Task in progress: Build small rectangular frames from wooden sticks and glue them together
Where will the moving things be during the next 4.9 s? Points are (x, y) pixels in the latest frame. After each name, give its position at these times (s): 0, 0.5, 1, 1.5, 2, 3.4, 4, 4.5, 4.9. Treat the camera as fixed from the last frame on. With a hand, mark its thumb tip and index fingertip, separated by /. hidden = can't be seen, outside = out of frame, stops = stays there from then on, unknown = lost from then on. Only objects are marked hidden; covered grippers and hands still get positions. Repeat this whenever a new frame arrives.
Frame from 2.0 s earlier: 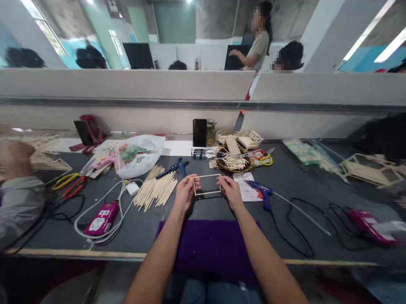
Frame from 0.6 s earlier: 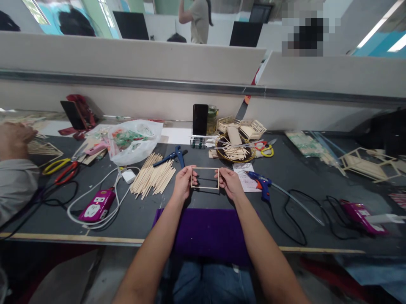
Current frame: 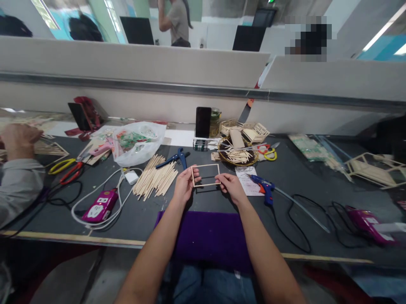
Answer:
rectangular wooden stick frame: (206, 176) (208, 172) (203, 168) (204, 168) (207, 171) (210, 174) (210, 171) (212, 171) (214, 171)
left hand: (193, 168)/(196, 167) (201, 171)/(200, 163) (196, 169)/(195, 162) (197, 169)/(195, 162) (198, 170)/(198, 163) (201, 172)/(202, 164) (197, 168)/(201, 161) (199, 170)/(201, 162) (200, 172)/(202, 168)
right hand: (217, 176)/(215, 178) (221, 173)/(217, 175) (218, 175)/(218, 174) (222, 172)/(221, 175) (223, 172)/(224, 175) (253, 167)/(247, 178) (224, 175)/(222, 177) (227, 174)/(223, 175) (227, 175)/(225, 172)

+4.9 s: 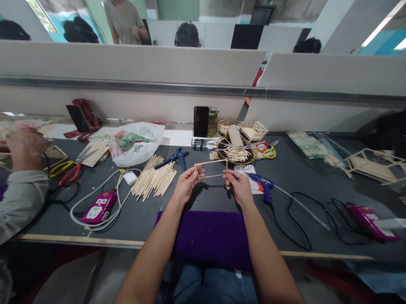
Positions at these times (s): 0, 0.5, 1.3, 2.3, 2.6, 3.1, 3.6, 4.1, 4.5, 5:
rectangular wooden stick frame: (212, 170) (212, 170) (209, 180) (208, 176) (208, 174) (210, 171) (203, 183) (206, 187) (204, 186) (198, 180)
left hand: (198, 171)/(200, 167) (199, 172)/(200, 168) (202, 176)/(207, 176) (205, 177)/(209, 177) (202, 175)/(205, 173) (202, 173)/(203, 171) (196, 168)/(197, 169) (201, 171)/(203, 172) (198, 170)/(200, 171) (186, 168)/(190, 168)
right hand: (226, 173)/(224, 171) (227, 173)/(224, 171) (224, 175)/(221, 173) (219, 162)/(217, 165) unknown

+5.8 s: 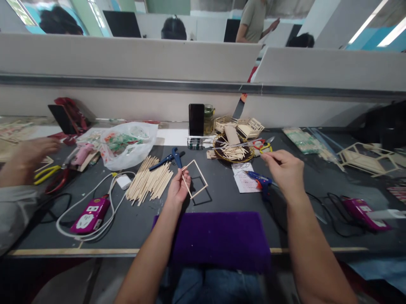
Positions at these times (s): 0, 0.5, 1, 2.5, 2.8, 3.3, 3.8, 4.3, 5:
rectangular wooden stick frame: (195, 179) (195, 178) (196, 179) (208, 181) (208, 180) (206, 181) (207, 178) (208, 178) (205, 173)
left hand: (180, 170)/(185, 168) (181, 171)/(186, 168) (182, 169)/(186, 168) (195, 181)/(197, 180) (196, 182)/(197, 180) (193, 182)/(196, 180) (199, 175)/(196, 177) (199, 173)/(197, 175) (195, 171)/(193, 173)
right hand: (263, 155)/(259, 156) (254, 159)/(249, 155) (259, 154)/(256, 151) (224, 180)/(221, 180) (222, 181)/(219, 180) (223, 175)/(218, 173) (221, 173)/(220, 169) (229, 170)/(229, 164) (221, 173)/(218, 174)

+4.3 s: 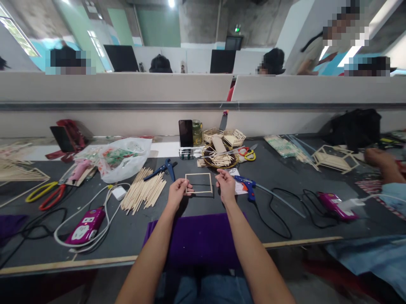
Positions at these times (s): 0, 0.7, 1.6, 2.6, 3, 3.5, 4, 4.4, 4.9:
rectangular wooden stick frame: (199, 183) (196, 179) (197, 179) (195, 181) (199, 175) (201, 177) (201, 175) (193, 172) (194, 181)
right hand: (217, 175)/(217, 170) (209, 177)/(207, 180) (208, 179)/(208, 180) (204, 183)/(204, 182) (211, 177)/(212, 172) (214, 175)/(214, 172) (217, 174)/(216, 168) (195, 189)/(193, 184) (199, 184)/(198, 186)

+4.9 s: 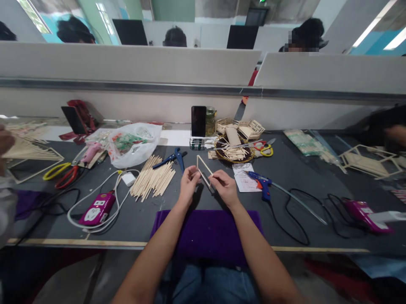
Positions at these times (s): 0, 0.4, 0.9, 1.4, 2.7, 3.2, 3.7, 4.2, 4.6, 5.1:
rectangular wooden stick frame: (205, 173) (206, 177) (208, 176) (207, 179) (210, 184) (213, 186) (215, 176) (206, 167) (206, 168) (209, 169)
left hand: (201, 173)/(197, 168) (194, 167)/(197, 164) (196, 170)/(199, 165) (195, 168)/(201, 169) (198, 176)/(200, 177) (211, 177)/(212, 178) (215, 173)/(218, 171) (215, 175)/(218, 171) (216, 178)/(220, 175) (217, 178)/(220, 177)
right hand: (211, 178)/(209, 180) (219, 172)/(217, 174) (222, 170)/(220, 171) (219, 172)/(217, 172) (217, 177)/(217, 176) (217, 175)/(214, 174) (219, 174)/(216, 174) (225, 171)/(222, 172) (221, 173)/(219, 175) (220, 174)/(220, 177)

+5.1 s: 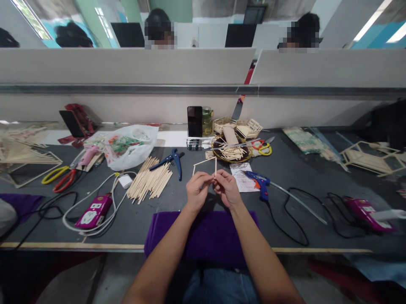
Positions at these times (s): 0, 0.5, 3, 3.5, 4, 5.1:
rectangular wooden stick frame: (205, 170) (206, 179) (205, 184) stops
miniature wooden bench model with lattice rails: (222, 126) (222, 126) hidden (231, 118) (223, 133) (173, 196)
left hand: (212, 179)/(215, 178) (199, 169)/(199, 167) (209, 175)/(209, 181) (212, 177)/(212, 181) (204, 174)/(203, 168) (174, 217)/(167, 208)

